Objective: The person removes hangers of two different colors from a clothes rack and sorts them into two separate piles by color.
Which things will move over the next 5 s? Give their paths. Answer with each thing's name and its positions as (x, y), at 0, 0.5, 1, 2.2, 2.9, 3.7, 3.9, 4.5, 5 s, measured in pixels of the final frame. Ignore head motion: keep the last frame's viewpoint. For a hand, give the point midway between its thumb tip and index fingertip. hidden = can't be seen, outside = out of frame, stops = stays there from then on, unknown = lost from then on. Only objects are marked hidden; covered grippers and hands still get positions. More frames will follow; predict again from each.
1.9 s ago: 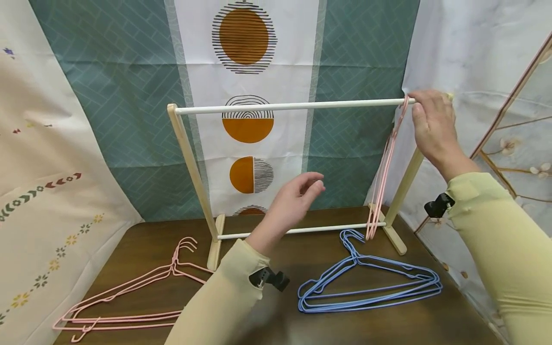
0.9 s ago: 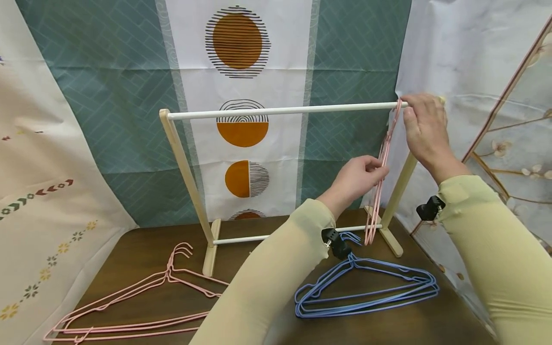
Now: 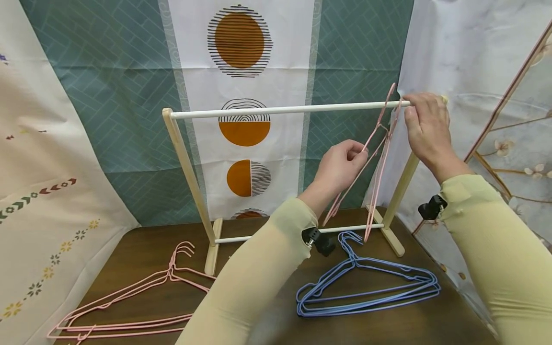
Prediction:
pink wire hanger: (365, 163) (342, 170) (312, 196) (201, 279) (165, 289) stops
left hand: (364, 152) (332, 176) (283, 207) (174, 257) (148, 272) (146, 260) (160, 251) (221, 224) (285, 201)

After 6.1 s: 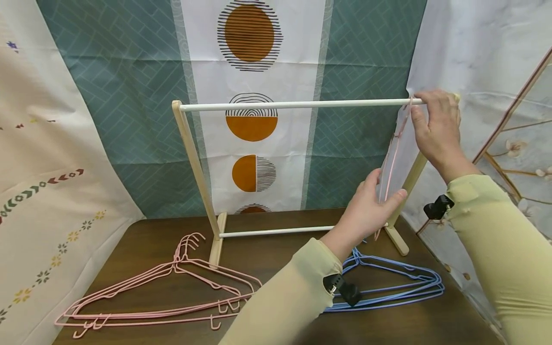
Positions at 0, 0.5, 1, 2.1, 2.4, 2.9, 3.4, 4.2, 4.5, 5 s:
pink wire hanger: (391, 168) (388, 161) (380, 158) (329, 157) (312, 162) (286, 184) (266, 217) (232, 261) (215, 271) (191, 277)
left hand: (391, 179) (381, 185) (372, 180) (307, 187) (286, 197) (250, 214) (218, 236) (173, 267) (155, 277) (127, 287)

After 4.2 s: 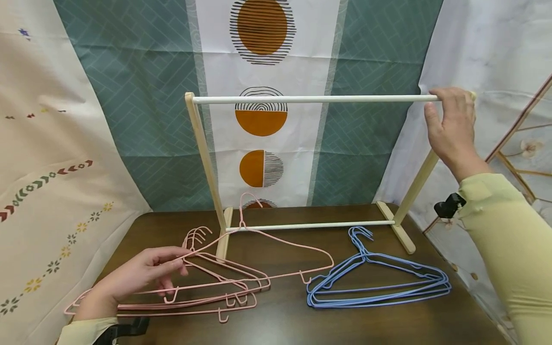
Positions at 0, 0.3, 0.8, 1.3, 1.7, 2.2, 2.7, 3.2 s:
pink wire hanger: (241, 256) (223, 266) (200, 271) (184, 276) (184, 275) (184, 275) (181, 274) (180, 278)
left hand: (182, 261) (164, 270) (137, 279) (133, 282) (135, 260) (158, 257) (159, 266) (151, 266)

